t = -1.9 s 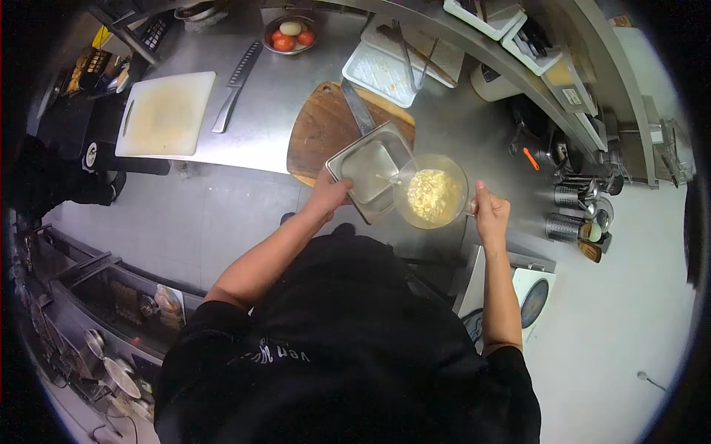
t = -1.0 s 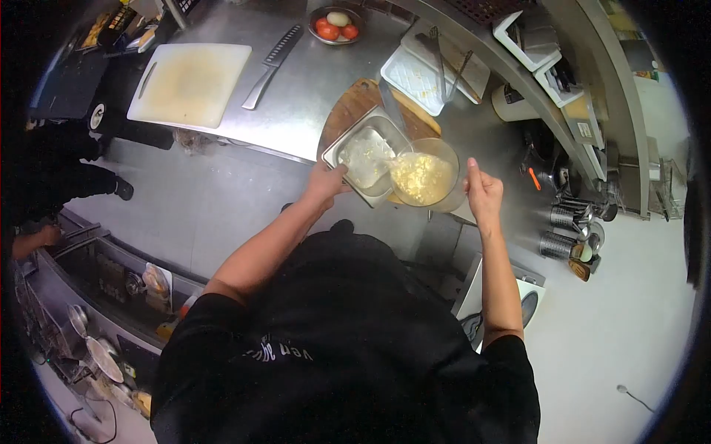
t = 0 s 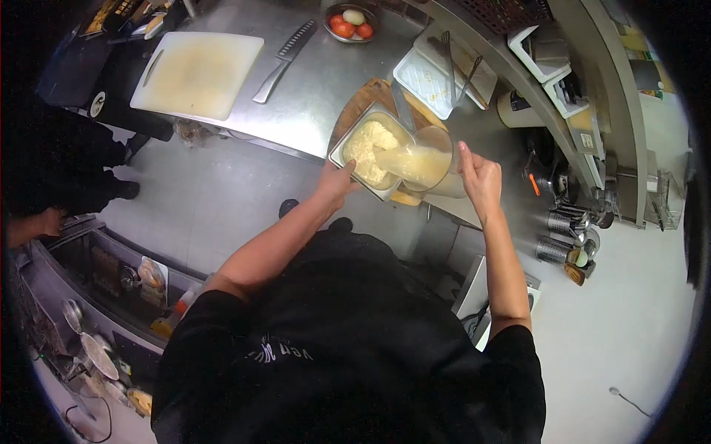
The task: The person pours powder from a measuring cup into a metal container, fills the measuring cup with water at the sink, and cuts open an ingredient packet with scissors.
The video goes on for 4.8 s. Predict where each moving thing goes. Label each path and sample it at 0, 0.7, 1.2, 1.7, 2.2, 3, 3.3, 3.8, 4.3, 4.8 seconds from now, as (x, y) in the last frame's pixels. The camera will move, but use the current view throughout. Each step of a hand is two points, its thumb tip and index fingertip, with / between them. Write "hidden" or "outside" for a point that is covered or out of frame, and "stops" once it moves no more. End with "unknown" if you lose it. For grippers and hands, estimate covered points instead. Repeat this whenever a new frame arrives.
clear plastic measuring cup: (425, 160) (425, 155) (414, 155) (436, 168) (279, 429) outside outside (224, 425) (167, 394) (95, 315)
left hand: (354, 162)/(346, 153) (351, 167)/(342, 156) (350, 179)/(329, 164) (272, 319)/(253, 325) (271, 437)/outside (266, 442)/outside (264, 438)/(263, 438) (262, 434)/(264, 435) (200, 408)/(202, 408) (100, 375)/(93, 362)
right hand: (460, 147)/(463, 167) (415, 154)/(431, 170) (401, 169)/(423, 178) (482, 157)/(477, 174) (268, 425)/(276, 418) outside/(259, 441) outside/(260, 441) (215, 418)/(221, 415) (159, 379)/(173, 377) (82, 288)/(91, 283)

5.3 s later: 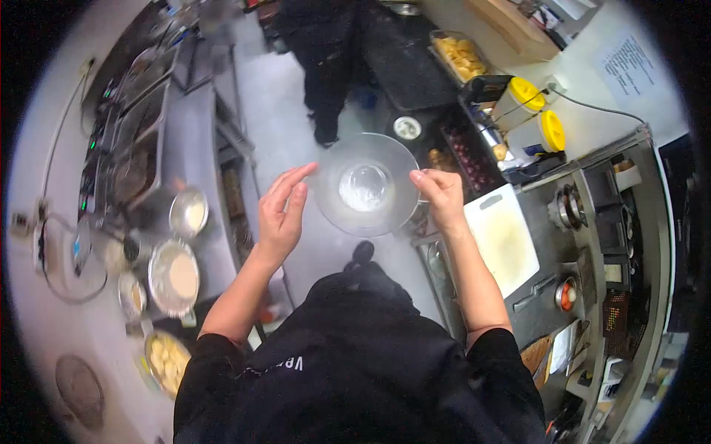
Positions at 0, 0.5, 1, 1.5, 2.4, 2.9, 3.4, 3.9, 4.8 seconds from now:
clear plastic measuring cup: (367, 184) (453, 35) outside outside outside outside outside (507, 9) outside
left hand: (305, 183)/(311, 165) (375, 1)/outside outside outside outside outside outside outside outside
right hand: (411, 179)/(413, 193) (495, 31)/(495, 45) outside outside outside outside outside (532, 20)/(526, 21) outside

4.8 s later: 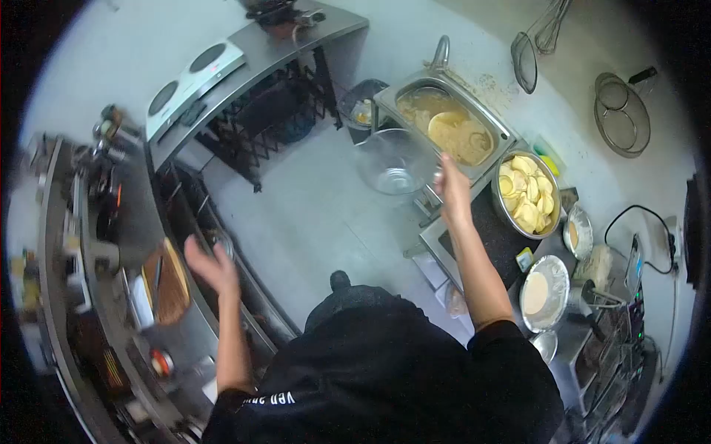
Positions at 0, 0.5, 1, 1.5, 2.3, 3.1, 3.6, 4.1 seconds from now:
clear plastic measuring cup: (397, 162) (445, 111) (447, 82) (433, 75) (446, 73) (450, 82) (452, 76) (437, 74)
left hand: (219, 245)/(195, 238) (412, 74)/(419, 62) (449, 72)/(448, 69) (427, 73)/(436, 79) (441, 99)/(442, 105) (444, 88)/(451, 86) (438, 97)/(439, 100) (441, 81)/(442, 81)
right hand: (441, 158)/(436, 178) (471, 128)/(460, 137) (466, 97)/(455, 102) (447, 89)/(436, 94) (462, 92)/(455, 92) (467, 73)/(463, 82) (454, 67)/(458, 73) (448, 86)/(442, 89)

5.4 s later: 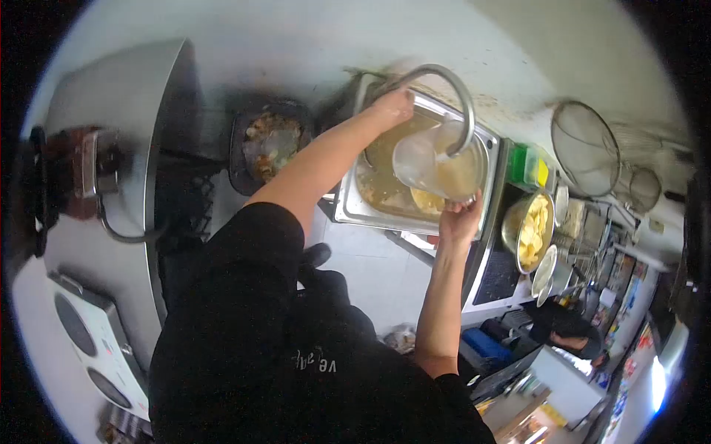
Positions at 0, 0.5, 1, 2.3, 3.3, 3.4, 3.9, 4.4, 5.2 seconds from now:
clear plastic measuring cup: (438, 161) (437, 158) (439, 157) (433, 190) (443, 160) (443, 169) (504, 187) (441, 162) (440, 159)
left hand: (399, 107)/(397, 103) (399, 104)/(395, 100) (391, 144)/(399, 124) (417, 170)/(410, 152) (441, 185)/(437, 170) (435, 183)/(428, 174) (426, 104)/(423, 99) (417, 100)/(412, 99) (405, 105)/(404, 100)
right hand: (480, 191)/(472, 191) (480, 186)/(470, 201) (485, 184)/(473, 199) (476, 195)/(467, 212) (477, 182)/(466, 188) (488, 177)/(476, 184) (474, 173)/(470, 174) (471, 183)/(457, 194) (457, 181)/(450, 191)

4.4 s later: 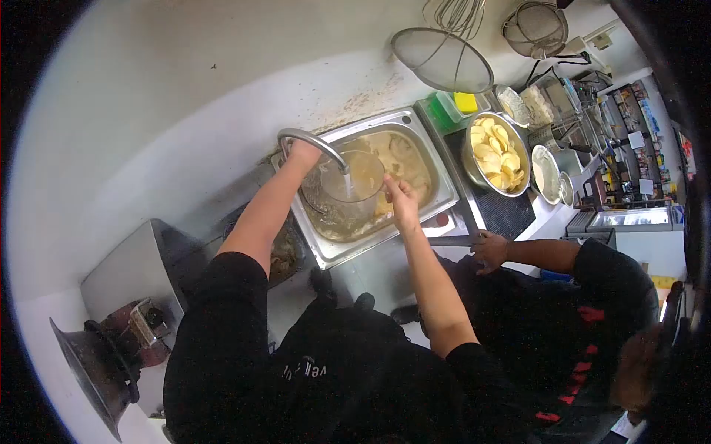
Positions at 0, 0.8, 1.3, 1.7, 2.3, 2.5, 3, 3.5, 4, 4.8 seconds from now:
clear plastic measuring cup: (352, 180) (344, 182) (348, 178) (355, 181) (360, 185) (356, 187) (349, 189) (350, 194) (351, 190) (392, 191)
left hand: (310, 149)/(309, 149) (313, 154)/(312, 150) (310, 156)/(304, 151) (308, 154)/(305, 151) (310, 156)/(306, 153) (310, 157)/(306, 152) (307, 163)/(304, 156) (312, 153)/(311, 152) (312, 155)/(309, 153) (302, 157)/(297, 149)
right hand: (386, 175)/(386, 191) (372, 184)/(373, 196) (378, 176)/(381, 187) (383, 177)/(384, 186) (390, 181)/(384, 187) (388, 182)/(384, 187) (384, 187)/(383, 189) (382, 193)/(383, 200) (384, 190)/(384, 199) (422, 195)/(422, 199)

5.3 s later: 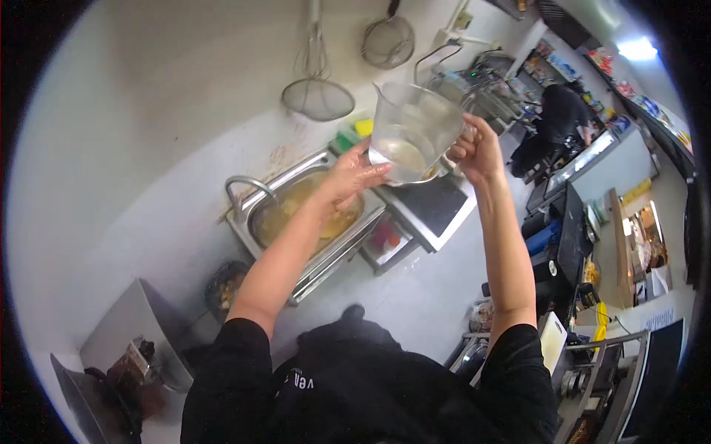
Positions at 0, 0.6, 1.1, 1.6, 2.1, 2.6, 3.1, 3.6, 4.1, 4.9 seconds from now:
clear plastic measuring cup: (411, 133) (668, 134) hidden hidden (669, 239) (635, 243) (643, 251) (640, 250) (638, 262) (637, 270)
left hand: (388, 167)/(379, 141) (659, 162)/(638, 140) unknown

